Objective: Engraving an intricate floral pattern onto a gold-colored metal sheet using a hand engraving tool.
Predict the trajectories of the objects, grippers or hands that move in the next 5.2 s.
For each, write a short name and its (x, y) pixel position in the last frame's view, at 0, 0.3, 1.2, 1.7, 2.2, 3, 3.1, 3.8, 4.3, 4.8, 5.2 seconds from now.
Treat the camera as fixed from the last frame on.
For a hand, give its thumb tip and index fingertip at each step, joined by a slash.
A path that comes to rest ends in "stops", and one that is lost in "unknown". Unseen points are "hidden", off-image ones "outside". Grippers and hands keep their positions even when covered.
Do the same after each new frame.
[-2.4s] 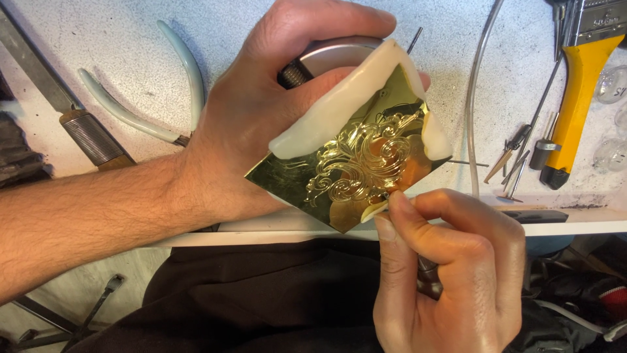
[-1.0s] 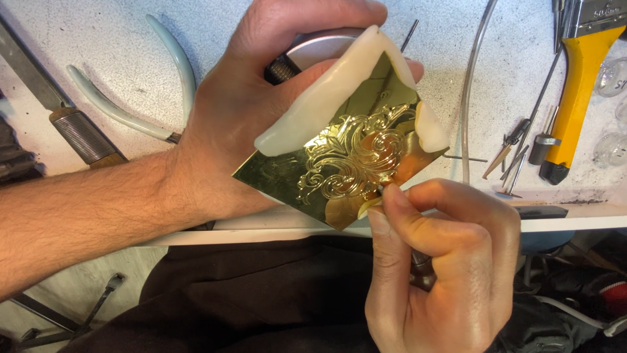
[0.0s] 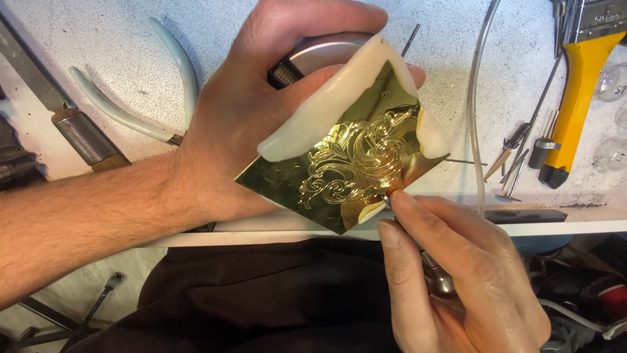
left hand: (370, 106)/(373, 30) (357, 81)/(369, 29) (363, 92)/(373, 30) (384, 144)/(377, 29) (387, 153)/(389, 42) (384, 149)/(386, 59) (371, 93)/(371, 33) (359, 76)/(369, 32) (367, 105)/(368, 38) (383, 139)/(372, 34) (365, 100)/(371, 31)
right hand: (387, 212)/(405, 197) (391, 213)/(403, 194) (386, 210)/(399, 200) (380, 205)/(396, 203) (383, 205)/(396, 206) (387, 227)/(408, 215) (387, 218)/(406, 209) (381, 209)/(398, 203) (382, 208)/(400, 203) (384, 202)/(392, 209) (383, 204)/(392, 214)

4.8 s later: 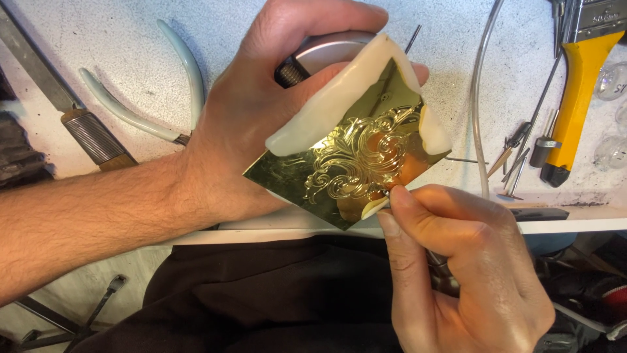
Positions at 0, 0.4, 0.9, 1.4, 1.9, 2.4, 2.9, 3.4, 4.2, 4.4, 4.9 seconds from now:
metal hand engraving tool: (433, 258) (432, 260) (431, 261) (429, 264) (518, 276) (444, 255) (445, 247) (435, 258) (433, 254) (433, 253) (436, 264)
left hand: (386, 133)/(375, 31) (369, 94)/(374, 29) (398, 167)/(385, 33) (387, 146)/(384, 35) (382, 118)/(371, 26) (402, 135)/(410, 73) (395, 122)/(397, 71) (406, 145)/(413, 76) (402, 161)/(386, 70) (400, 164)/(387, 73) (395, 133)/(390, 72)
right hand: (387, 197)/(395, 203) (386, 198)/(395, 207) (387, 201)/(395, 210) (387, 205)/(402, 212) (443, 233)/(445, 235) (401, 218)/(414, 194) (408, 218)/(425, 198) (396, 218)/(410, 199) (389, 198)/(406, 197) (389, 197)/(408, 200) (387, 200)/(401, 201)

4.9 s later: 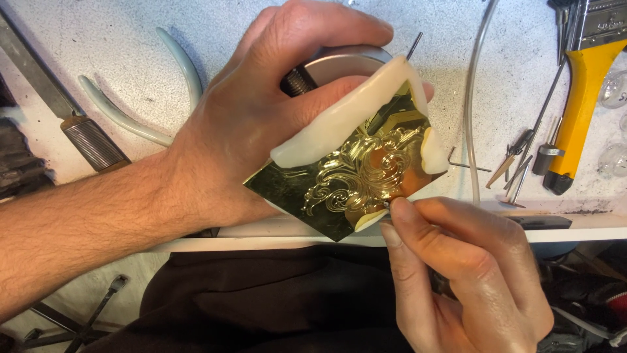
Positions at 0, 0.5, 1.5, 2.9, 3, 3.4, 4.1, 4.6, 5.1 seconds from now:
metal hand engraving tool: (435, 276) (435, 275) (435, 273) (433, 270) (432, 270) (467, 290) (447, 270) stops
left hand: (395, 142)/(389, 82) (398, 148)/(403, 88) (391, 130)/(398, 86) (398, 121)/(397, 61) (396, 134)/(396, 59) (390, 145)/(395, 78) (372, 92)/(389, 57) (378, 89)/(387, 56) (381, 86)/(388, 58)
right hand: (386, 209)/(400, 211) (385, 211)/(397, 218) (385, 210)/(398, 219) (385, 205)/(401, 223) (385, 206)/(400, 223) (431, 242)/(462, 240) (396, 213)/(407, 208) (395, 215)/(408, 208) (391, 215)/(407, 207)

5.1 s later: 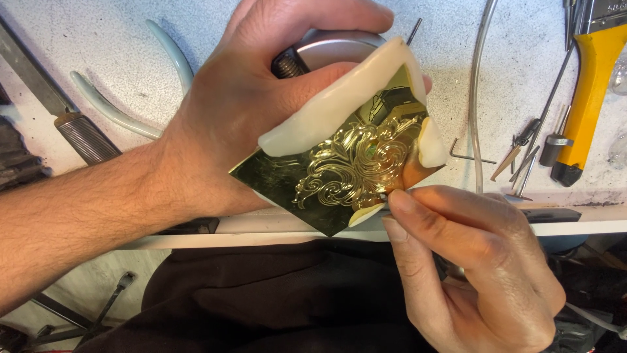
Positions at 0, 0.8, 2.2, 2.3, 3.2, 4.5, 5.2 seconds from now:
left hand: (374, 74)/(381, 45) (378, 96)/(384, 34) (376, 75)/(383, 37) (375, 73)/(382, 35) (374, 94)/(382, 37) (383, 69)/(382, 35) (383, 66)/(385, 34)
right hand: (388, 209)/(404, 201) (383, 208)/(398, 206) (392, 209)/(399, 205) (391, 209)/(397, 206) (399, 202)/(409, 213) (389, 199)/(401, 216) (388, 201)/(403, 217)

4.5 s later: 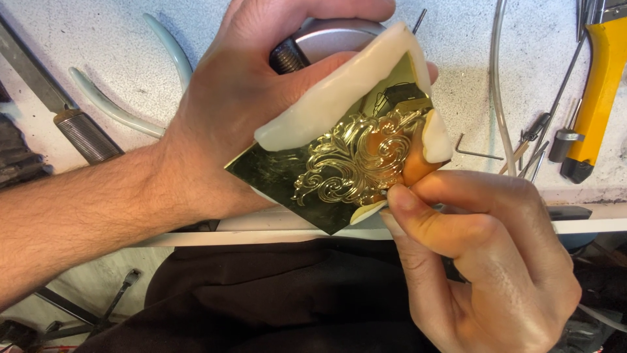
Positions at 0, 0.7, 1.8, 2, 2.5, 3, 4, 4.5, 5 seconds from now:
metal hand engraving tool: (451, 267) (447, 264) (527, 232) (509, 237) (479, 242) (455, 268) (452, 263) (454, 262) (459, 254)
left hand: (383, 59)/(383, 24) (383, 56)/(386, 23) (383, 60)/(375, 18) (391, 56)/(378, 19) (379, 56)/(388, 20) (396, 104)/(403, 47) (396, 134)/(395, 45) (393, 114)/(390, 44) (393, 175)/(391, 69)
right hand: (390, 196)/(403, 213) (389, 197)/(405, 214) (477, 220)/(519, 223) (469, 214)/(522, 205) (434, 218)/(473, 200) (392, 208)/(412, 202) (388, 201)/(407, 196) (390, 201)/(406, 198) (393, 200)/(414, 201)

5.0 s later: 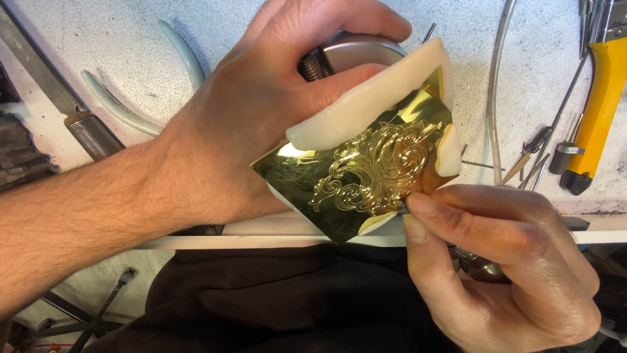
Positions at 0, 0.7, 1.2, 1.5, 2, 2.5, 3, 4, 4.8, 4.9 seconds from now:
gold engraved sheet mounted on a ball vise: (365, 150) (366, 149) (365, 148) (363, 143) (366, 145) (367, 144) (366, 142) (365, 142) (356, 143) (352, 139)
metal hand engraving tool: (468, 260) (467, 261) (467, 262) (464, 271) (466, 275) (464, 274) (460, 271) (451, 263) (459, 251) (471, 248)
left hand: (406, 181)/(408, 77) (406, 142)/(411, 92) (403, 161)/(413, 92) (396, 70)/(401, 42) (404, 123)/(413, 67) (405, 135)/(415, 71) (402, 82)/(406, 47) (410, 173)/(412, 63) (408, 77)/(413, 45) (396, 70)/(413, 49)
right hand: (403, 205)/(425, 207) (401, 205)/(423, 206) (398, 206)/(423, 207) (390, 206)/(410, 212) (390, 210)/(404, 222) (399, 210)/(416, 229) (397, 221)/(412, 221) (390, 211)/(411, 209) (419, 229)/(457, 215) (430, 229)/(461, 206)

